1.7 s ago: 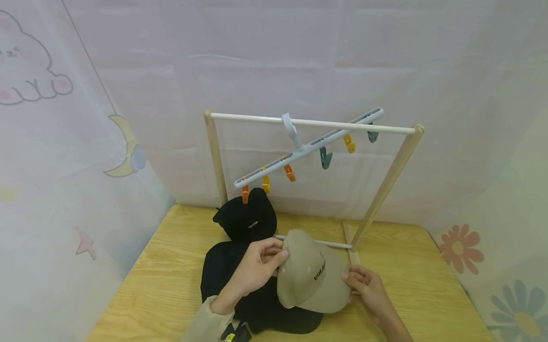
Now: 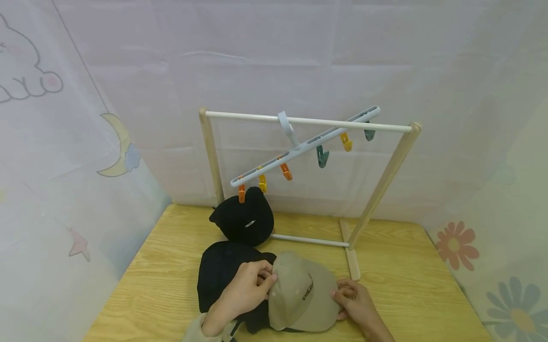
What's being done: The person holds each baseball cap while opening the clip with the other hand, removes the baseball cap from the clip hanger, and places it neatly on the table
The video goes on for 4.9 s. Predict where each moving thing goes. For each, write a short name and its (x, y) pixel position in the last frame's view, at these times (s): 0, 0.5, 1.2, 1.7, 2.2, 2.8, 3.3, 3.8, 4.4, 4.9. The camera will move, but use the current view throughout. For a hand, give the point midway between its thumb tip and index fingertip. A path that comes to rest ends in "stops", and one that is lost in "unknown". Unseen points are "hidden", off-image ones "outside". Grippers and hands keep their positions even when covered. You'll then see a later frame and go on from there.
left hand: (284, 281) (278, 281) (274, 281) (271, 276) (265, 265) (248, 242) (239, 223) (233, 210) (232, 203) (233, 202)
right hand: (338, 292) (334, 293) (335, 299) (336, 293) (329, 274) (306, 241) (284, 224) (271, 213) (262, 204) (256, 200)

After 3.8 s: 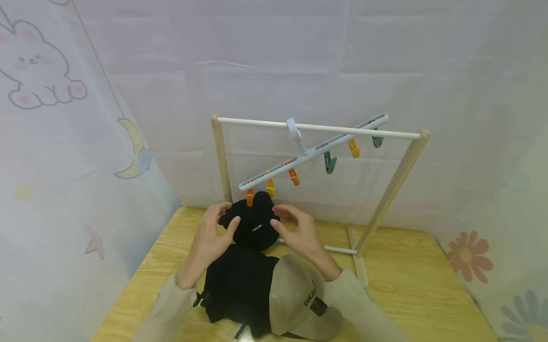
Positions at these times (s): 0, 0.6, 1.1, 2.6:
right hand: (278, 217) (270, 208) (264, 204) (252, 197)

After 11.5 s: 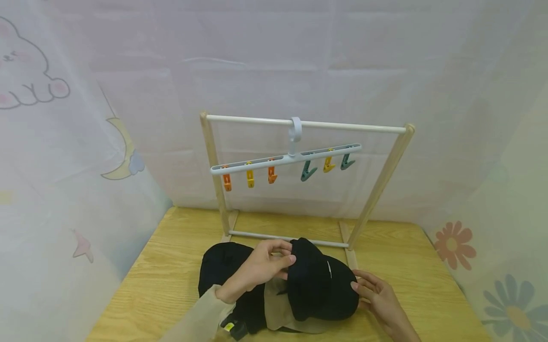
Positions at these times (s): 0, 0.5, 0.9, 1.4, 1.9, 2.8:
black cap with white logo: (319, 283) (320, 287) (320, 291) (320, 294) (322, 297) (326, 298)
left hand: (300, 255) (301, 260) (302, 267) (302, 271) (304, 277) (296, 272)
right hand: (358, 278) (359, 283) (359, 287) (359, 289) (360, 293) (362, 297)

